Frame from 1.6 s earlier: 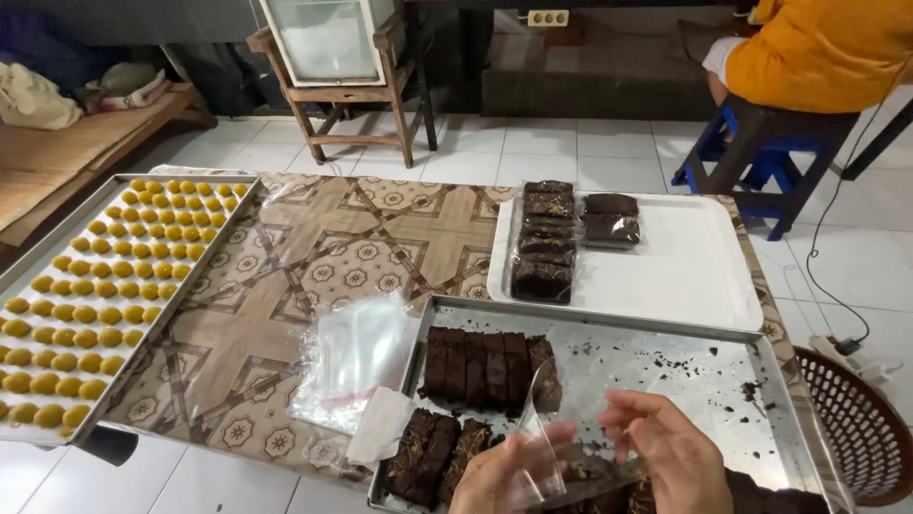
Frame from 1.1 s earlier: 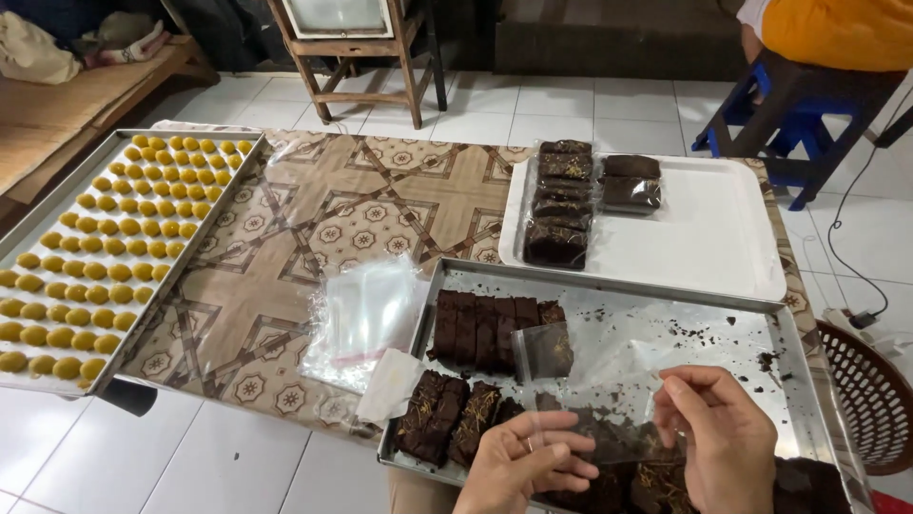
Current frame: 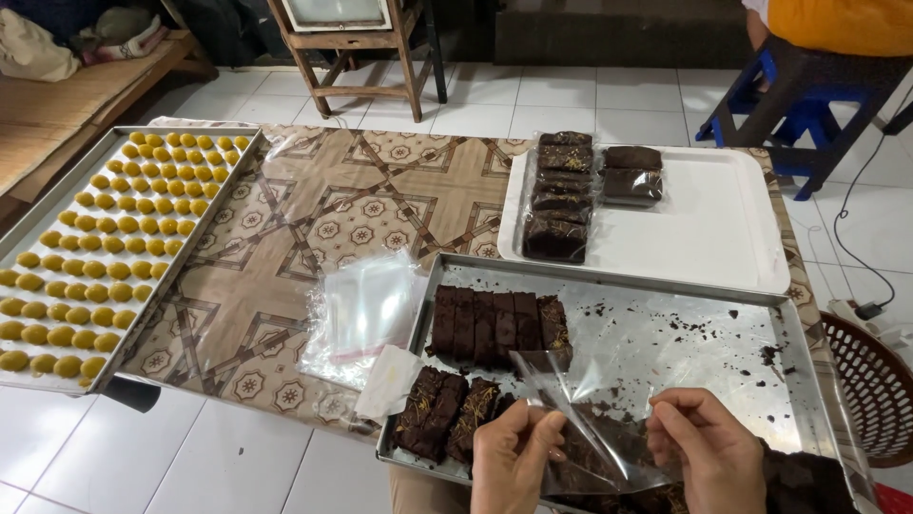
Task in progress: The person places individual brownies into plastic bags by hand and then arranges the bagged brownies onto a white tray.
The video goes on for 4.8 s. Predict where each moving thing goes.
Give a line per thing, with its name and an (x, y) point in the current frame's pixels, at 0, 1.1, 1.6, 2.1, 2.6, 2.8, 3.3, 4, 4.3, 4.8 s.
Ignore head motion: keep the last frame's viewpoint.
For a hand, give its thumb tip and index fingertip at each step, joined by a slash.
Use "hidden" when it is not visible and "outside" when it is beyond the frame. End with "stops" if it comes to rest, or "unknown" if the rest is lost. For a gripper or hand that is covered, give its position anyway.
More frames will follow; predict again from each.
clear plastic bag: (588, 423) (604, 418) (581, 377) (598, 400) (644, 441) (622, 455) (621, 441) (482, 406) (472, 401) (468, 400)
left hand: (559, 412)/(561, 436) (649, 457)/(634, 460) unknown
right hand: (662, 413)/(650, 407) (663, 463)/(633, 411) (651, 412)/(599, 392) (650, 439)/(630, 370) (663, 407)/(584, 386) (579, 451)/(548, 429) (581, 457)/(574, 390) (588, 385)/(596, 329) (552, 382)/(555, 294) (562, 372)/(558, 290)

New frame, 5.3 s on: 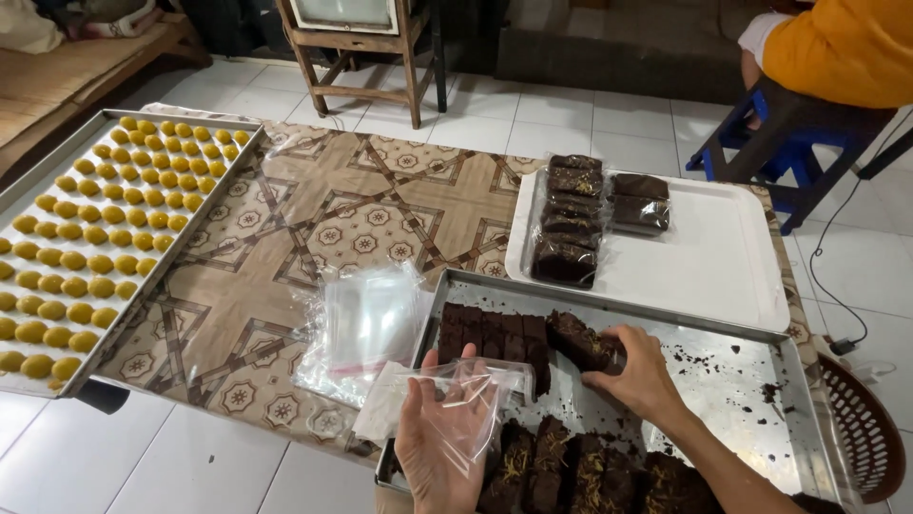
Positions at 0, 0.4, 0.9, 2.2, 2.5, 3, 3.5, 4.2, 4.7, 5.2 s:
clear plastic bag: (468, 407) (468, 399) (471, 395) (564, 392) (586, 380) (584, 373) (589, 383) (588, 388) (588, 398) (590, 401)
brownie slice with sprinkles: (582, 343) (583, 325) (584, 313) (630, 431) (635, 427) (653, 430) (636, 438) (640, 438) (627, 441) (618, 442)
left hand: (414, 384)/(432, 354) (411, 377)/(433, 348) (416, 373)/(435, 344) (502, 363)/(494, 311) (547, 355)/(520, 296) (558, 343)/(537, 289) (573, 365)/(544, 302) (563, 345)/(555, 311) (545, 352)/(544, 335) (539, 346)/(548, 333)
right hand: (581, 379)/(601, 335) (589, 346)/(603, 328) (593, 319)/(608, 309) (655, 431)/(645, 414) (646, 441)/(647, 404) (689, 447)/(681, 414) (649, 448)/(648, 424) (638, 451)/(664, 420) (623, 454)/(648, 421) (613, 456)/(634, 426)

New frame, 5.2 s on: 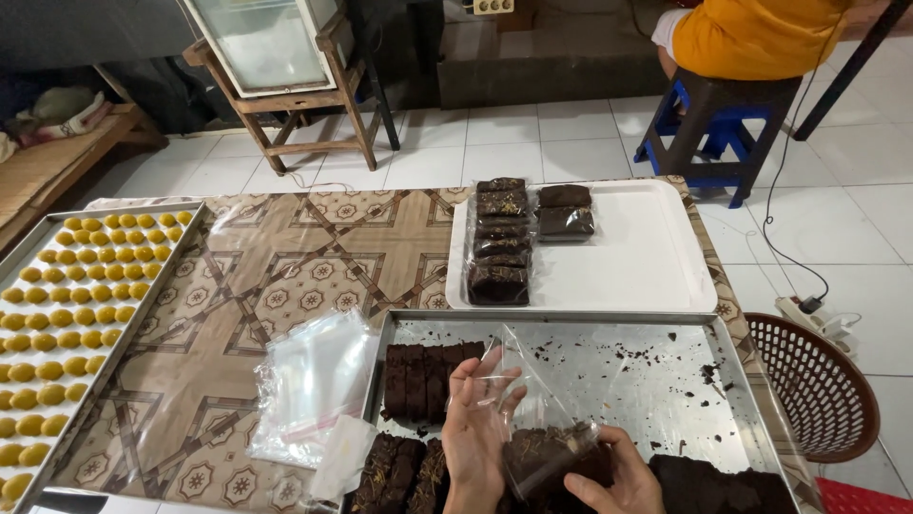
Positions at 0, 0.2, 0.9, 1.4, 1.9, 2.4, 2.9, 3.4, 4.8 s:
clear plastic bag: (531, 421) (530, 417) (535, 409) (536, 405) (542, 399) (546, 396) (550, 396) (560, 398) (542, 389)
brownie slice with sprinkles: (556, 460) (557, 461) (560, 449) (560, 439) (564, 431) (564, 429) (560, 434) (569, 436) (544, 421)
left hand: (468, 378)/(479, 362) (464, 379)/(474, 367) (511, 391)/(499, 355) (536, 397)/(519, 372) (549, 421)/(535, 377) (539, 413)/(543, 389) (531, 403)/(543, 397) (539, 408)/(533, 402) (552, 443)/(525, 397)
right hand: (565, 472)/(583, 437) (564, 476)/(581, 431) (569, 464)/(584, 403) (570, 459)/(591, 383) (579, 457)/(601, 398) (571, 455)/(586, 395) (607, 426)/(602, 410) (616, 423)/(612, 416) (594, 427)/(593, 428)

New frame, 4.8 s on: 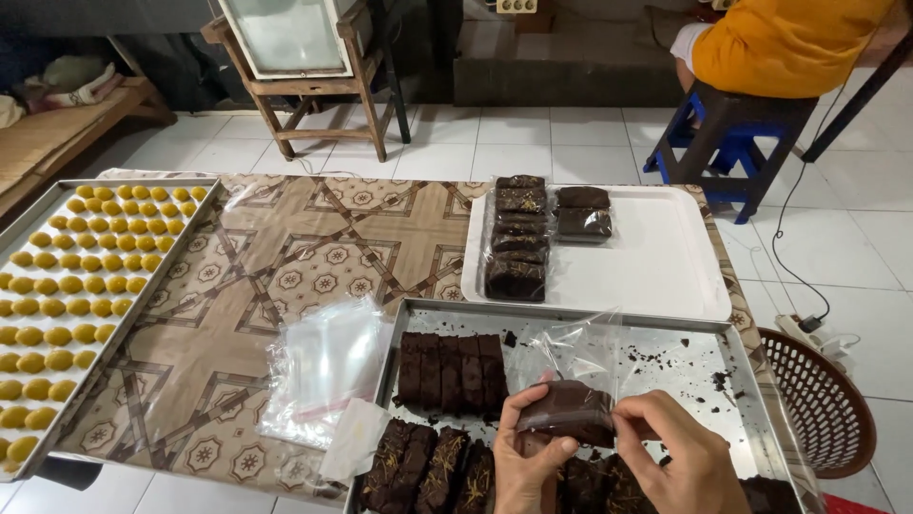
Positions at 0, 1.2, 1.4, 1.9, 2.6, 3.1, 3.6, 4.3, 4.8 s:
clear plastic bag: (566, 383) (591, 411) (603, 402) (611, 374) (595, 389) (588, 451) (603, 473) (600, 489) (605, 491)
brownie slice with sprinkles: (566, 414) (589, 421) (593, 416) (594, 395) (586, 403) (585, 442) (592, 464) (589, 482) (590, 486)
left hand: (575, 436)/(547, 390) (589, 422)/(582, 397) (584, 402)/(593, 387) (566, 380)/(578, 374) (576, 394)/(574, 384) (590, 409)/(600, 396) (599, 425)/(606, 420) (611, 436)/(614, 435) (618, 435)/(614, 437)
right hand: (618, 423)/(617, 423) (613, 410)/(619, 419) (599, 388)/(605, 395) (590, 410)/(607, 399) (598, 411)/(603, 400) (613, 389)/(590, 399) (611, 410)/(599, 419) (628, 457)/(631, 455) (624, 456)/(635, 456)

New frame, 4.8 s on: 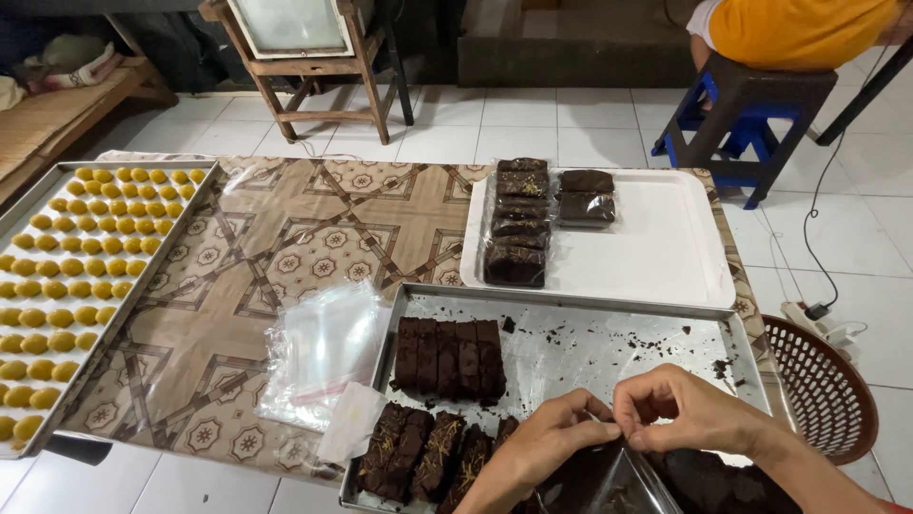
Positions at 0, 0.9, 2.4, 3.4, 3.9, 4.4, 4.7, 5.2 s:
clear plastic bag: (602, 480) (609, 484) (617, 387) (640, 413) (658, 414) (622, 385) (614, 380) (617, 369)
brownie slice with sprinkles: (588, 474) (595, 478) (607, 406) (630, 424) (647, 437) (618, 407) (608, 407) (613, 399)
left hand: (616, 425)/(613, 426) (614, 428)/(607, 420) (579, 391)/(570, 386) (588, 402)/(593, 372) (594, 406)/(616, 393) (570, 402)/(599, 385) (564, 399)/(575, 370) (552, 399)/(554, 365)
right hand: (622, 445)/(633, 446) (627, 433)/(630, 440) (619, 423)/(618, 423) (676, 365)/(664, 369) (670, 343)/(657, 369) (594, 422)/(595, 392) (588, 431)/(583, 400) (598, 429)/(669, 368)

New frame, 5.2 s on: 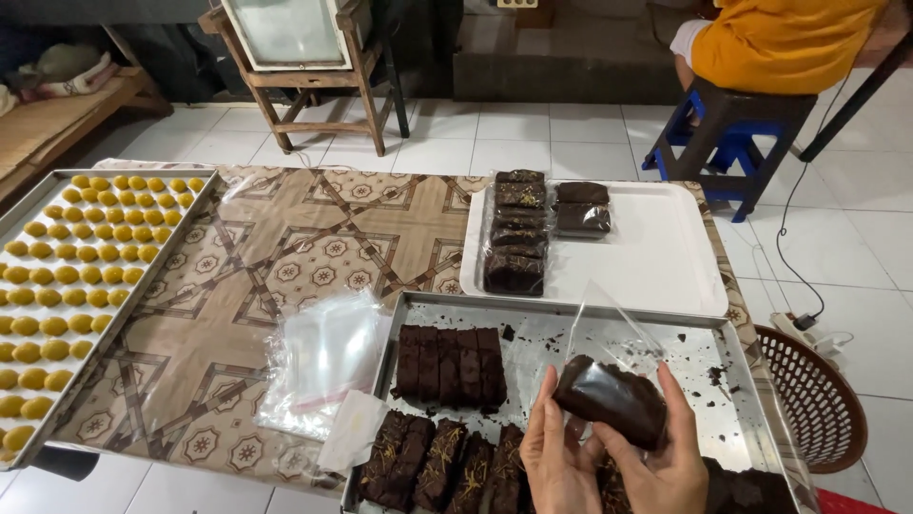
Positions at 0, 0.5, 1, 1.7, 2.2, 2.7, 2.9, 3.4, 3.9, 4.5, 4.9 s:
clear plastic bag: (613, 371) (623, 365) (601, 377) (564, 380) (597, 429) (600, 428) (604, 444) (613, 466) (612, 456) (628, 351) (624, 355)
brownie slice with sprinkles: (611, 401) (626, 400) (603, 397) (591, 396) (631, 428) (630, 422) (628, 434) (633, 449) (627, 430) (628, 363) (619, 371)
left hand: (551, 401)/(552, 369) (568, 425)/(569, 398) (589, 400)/(592, 344) (558, 387)/(559, 339) (523, 356)/(557, 372) (542, 395)/(588, 384) (528, 412)/(596, 383) (531, 391)/(613, 402) (609, 372)/(605, 394) (610, 305)/(632, 325) (611, 311)/(628, 333)
right hand: (597, 430)/(664, 370) (609, 432)/(655, 381) (602, 433)/(653, 371) (628, 411)/(618, 401) (667, 412)/(658, 411) (661, 398)/(647, 402) (643, 409)/(630, 411) (622, 397)/(619, 409) (617, 381)/(622, 400) (630, 383)/(635, 334) (644, 373)/(640, 360)

